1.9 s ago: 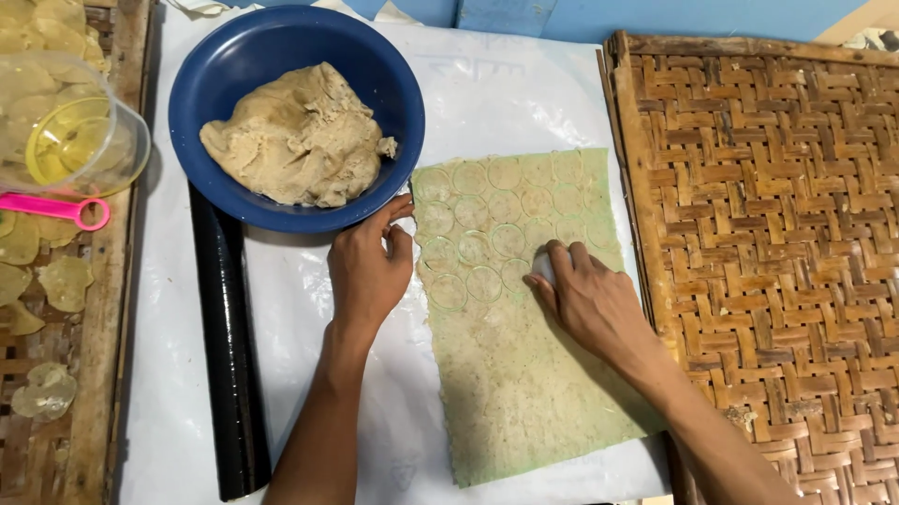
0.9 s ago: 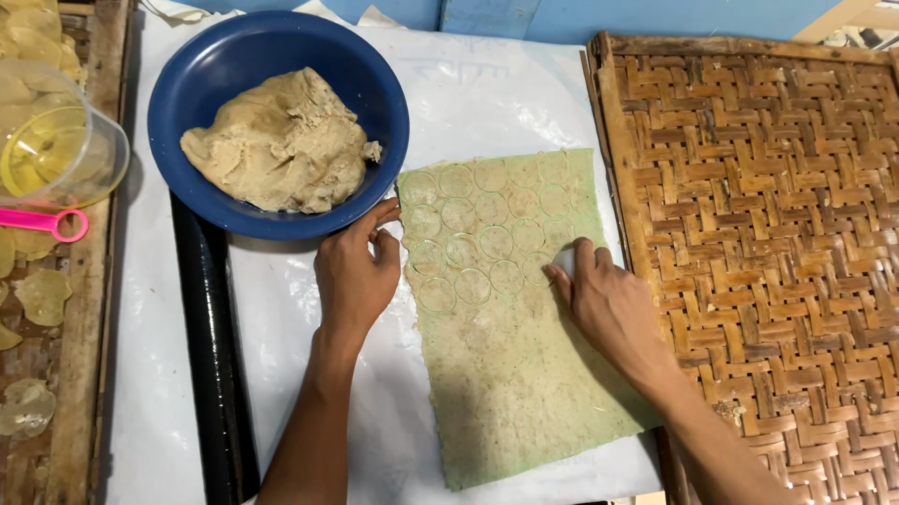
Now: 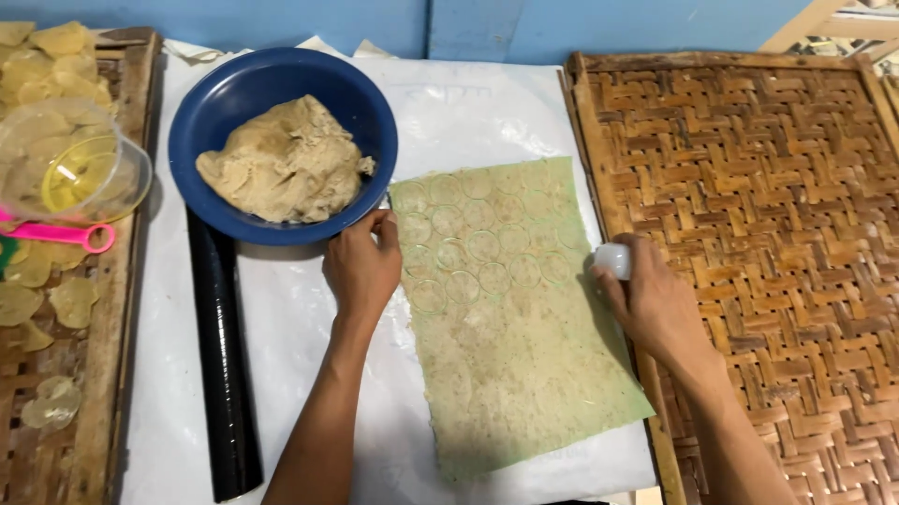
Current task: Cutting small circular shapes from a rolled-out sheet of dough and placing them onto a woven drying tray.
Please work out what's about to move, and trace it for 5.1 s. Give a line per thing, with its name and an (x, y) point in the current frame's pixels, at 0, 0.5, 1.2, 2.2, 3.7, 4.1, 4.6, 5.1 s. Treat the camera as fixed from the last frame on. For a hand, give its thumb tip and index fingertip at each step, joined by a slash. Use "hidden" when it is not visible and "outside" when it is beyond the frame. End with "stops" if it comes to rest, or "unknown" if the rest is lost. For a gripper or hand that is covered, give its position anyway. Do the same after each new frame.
small white plastic cup cutter: (611, 261) (581, 264) (562, 278) (425, 329) (497, 317) (517, 320) (499, 310) (501, 314)
left hand: (392, 222)/(395, 220) (391, 223)/(396, 222) (394, 224)/(396, 220) (386, 229)/(390, 227) (389, 225)/(392, 232) (390, 225)/(388, 240) (389, 218)/(396, 227) (389, 223)/(396, 230)
right hand: (601, 277)/(617, 248) (579, 271)/(594, 258) (553, 290)/(572, 259) (410, 344)/(431, 307) (492, 324)/(504, 305) (507, 336)/(524, 297) (489, 322)/(506, 298) (493, 323)/(507, 298)

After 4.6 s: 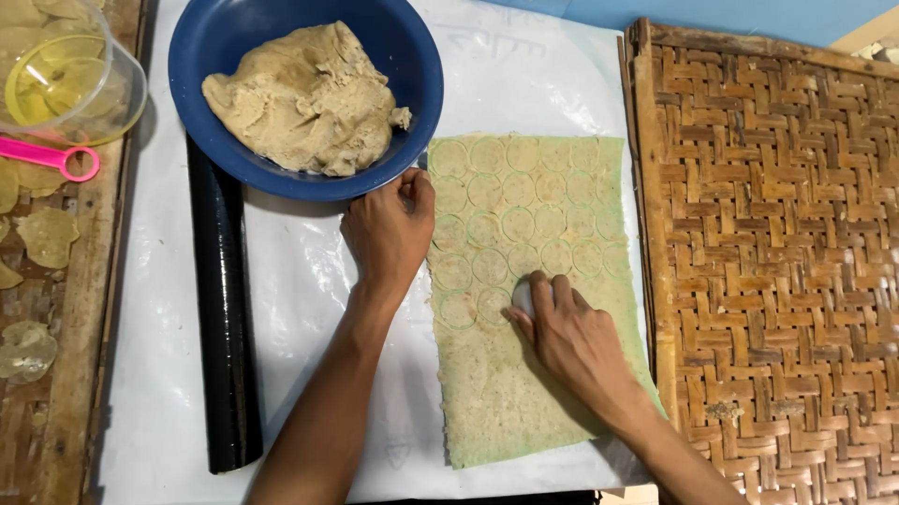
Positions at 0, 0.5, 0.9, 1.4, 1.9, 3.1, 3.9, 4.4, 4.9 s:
small white plastic cup cutter: (524, 296) (525, 299) (569, 296) (558, 288) (603, 296) (644, 302) (615, 298) (495, 352) (452, 342)
left hand: (421, 177)/(425, 188) (420, 182)/(424, 191) (421, 184)/(425, 191) (423, 183)/(427, 189) (423, 186)/(426, 189) (427, 187)/(421, 205) (424, 185)/(420, 210) (420, 186)/(425, 196) (420, 187)/(421, 193)
right hand: (512, 307)/(532, 282) (516, 309)/(532, 283) (561, 308)/(578, 282) (553, 294)/(571, 276) (603, 305)/(615, 284) (636, 315)/(655, 296) (612, 300)/(634, 301) (478, 374)/(508, 327) (440, 353)/(473, 318)

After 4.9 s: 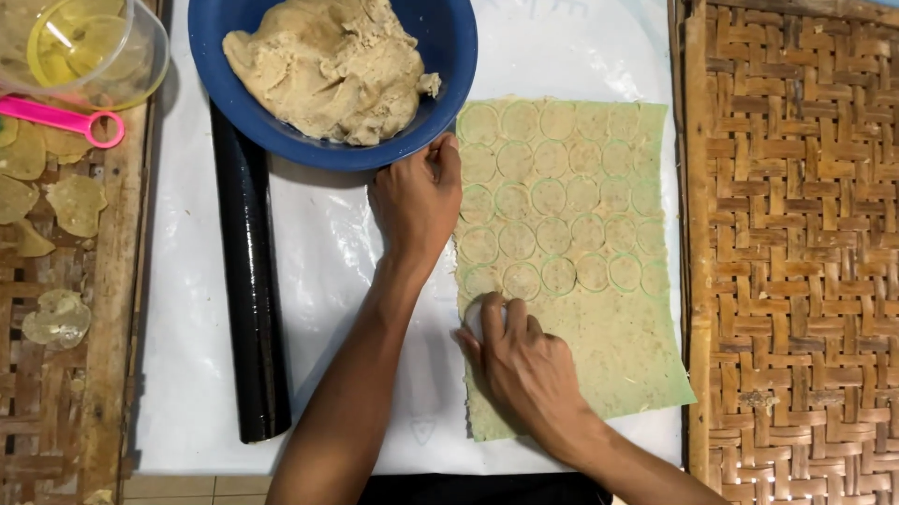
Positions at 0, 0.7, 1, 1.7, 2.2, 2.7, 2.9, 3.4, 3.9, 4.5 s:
small white plastic cup cutter: (476, 316) (532, 328) (521, 318) (575, 319) (561, 312) (599, 306) (648, 306) (597, 307) (587, 300) (634, 303)
left hand: (448, 146)/(449, 154) (450, 151)/(452, 160) (449, 150)/(451, 160) (449, 151)/(452, 165) (453, 149)/(455, 161) (450, 146)/(453, 165) (451, 149)/(450, 174) (435, 141)/(431, 180) stops
right hand: (463, 326)/(499, 291) (514, 342)/(550, 307) (503, 323)/(543, 308) (562, 331)/(594, 303) (544, 315)/(581, 308) (589, 317)/(608, 296) (641, 311)/(663, 291) (582, 317)/(605, 283) (580, 306)/(598, 290) (627, 316)/(645, 284)

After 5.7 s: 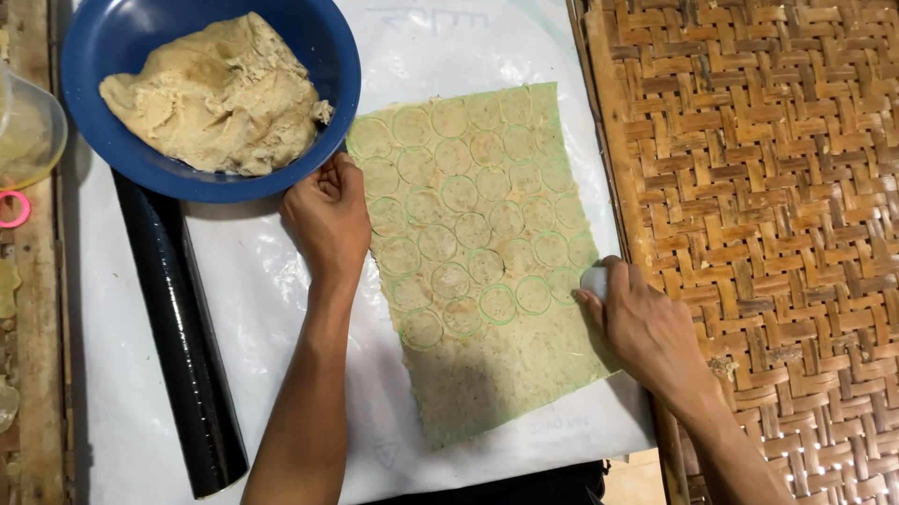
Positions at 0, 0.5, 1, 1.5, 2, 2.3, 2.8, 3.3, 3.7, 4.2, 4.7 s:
small white plastic cup cutter: (594, 283) (622, 302) (544, 380) (412, 317) (407, 316) (418, 317) (421, 359) (427, 363) (460, 310) (454, 304) (478, 306)
green sheet with rolled-out dough: (478, 255) (479, 254) (478, 223) (466, 212) (469, 212) (473, 215) (469, 213) (472, 216) stops
left hand: (346, 157)/(351, 207) (344, 156)/(351, 189) (340, 162)/(353, 135) (349, 160)/(345, 134) (363, 163)/(348, 140) (365, 158)/(351, 140) (366, 165)/(351, 143) (368, 164)/(350, 140) (369, 161)/(351, 137) stops
right hand: (587, 293)/(609, 275) (617, 309)/(636, 292) (544, 389)/(551, 362) (400, 334)/(421, 291) (393, 328)/(428, 298) (407, 330)/(427, 297) (404, 376)/(442, 335) (413, 385)/(434, 333) (448, 330)/(471, 283) (448, 320)/(464, 282) (472, 323)/(489, 285)

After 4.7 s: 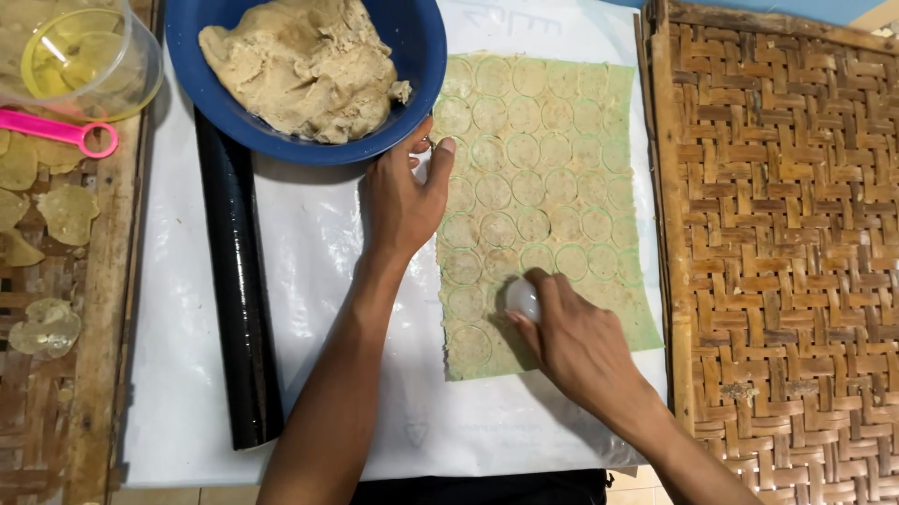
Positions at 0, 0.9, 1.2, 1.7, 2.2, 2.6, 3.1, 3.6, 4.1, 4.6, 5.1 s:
small white plastic cup cutter: (523, 299) (502, 336) (549, 318) (533, 298) (561, 305) (542, 334) (544, 339) (574, 301) (566, 303) (578, 337) (570, 335)
left hand: (454, 142)/(434, 120) (450, 149)/(432, 125) (451, 149)/(431, 124) (455, 146)/(434, 121) (449, 153)/(431, 128) (451, 154)/(434, 128) (441, 159)/(431, 124) (444, 158)/(431, 125) (443, 159)/(428, 124) stops
right hand: (517, 314)/(533, 281) (490, 352)/(513, 314) (545, 328)/(560, 298) (524, 303)/(547, 285) (554, 314)/(574, 287) (527, 345)/(561, 315) (533, 353)/(556, 322) (567, 307)/(580, 284) (561, 304)/(578, 287) (565, 347)/(592, 317) (556, 346)/(586, 317)

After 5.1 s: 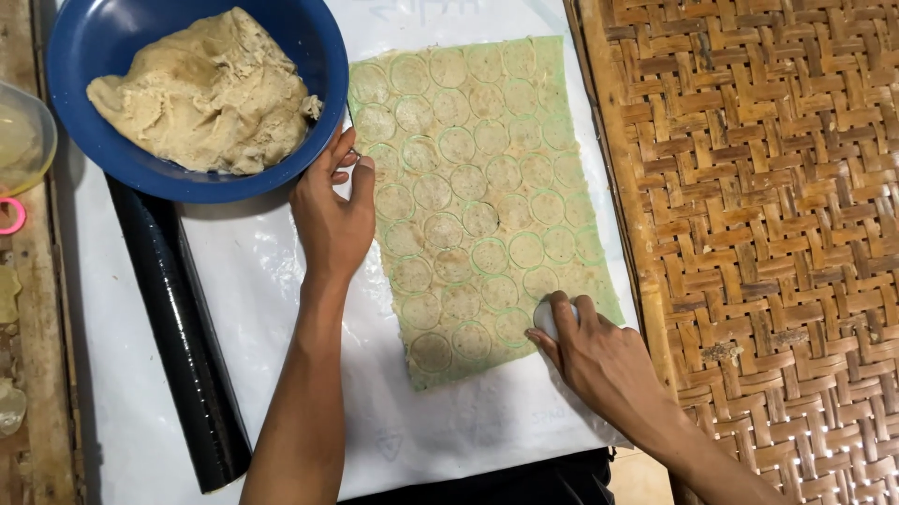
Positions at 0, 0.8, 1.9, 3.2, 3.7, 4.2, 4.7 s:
small white plastic cup cutter: (546, 317) (574, 276) (578, 306) (579, 346) (598, 357) (576, 357) (599, 360)
small dough scrap: hidden hidden hidden hidden (363, 204) (375, 221) (364, 235)
left hand: (367, 168)/(346, 126) (366, 163)/(347, 126) (356, 162)/(339, 119) (365, 184)/(351, 167) (353, 213)/(356, 202) (366, 229)/(369, 220) (362, 244)/(359, 236)
right hand: (534, 331)/(562, 295) (568, 284)/(587, 268) (567, 319)/(595, 288) (574, 348)/(589, 325) (595, 359)/(602, 334) (572, 369)/(581, 340) (602, 364)/(603, 338)

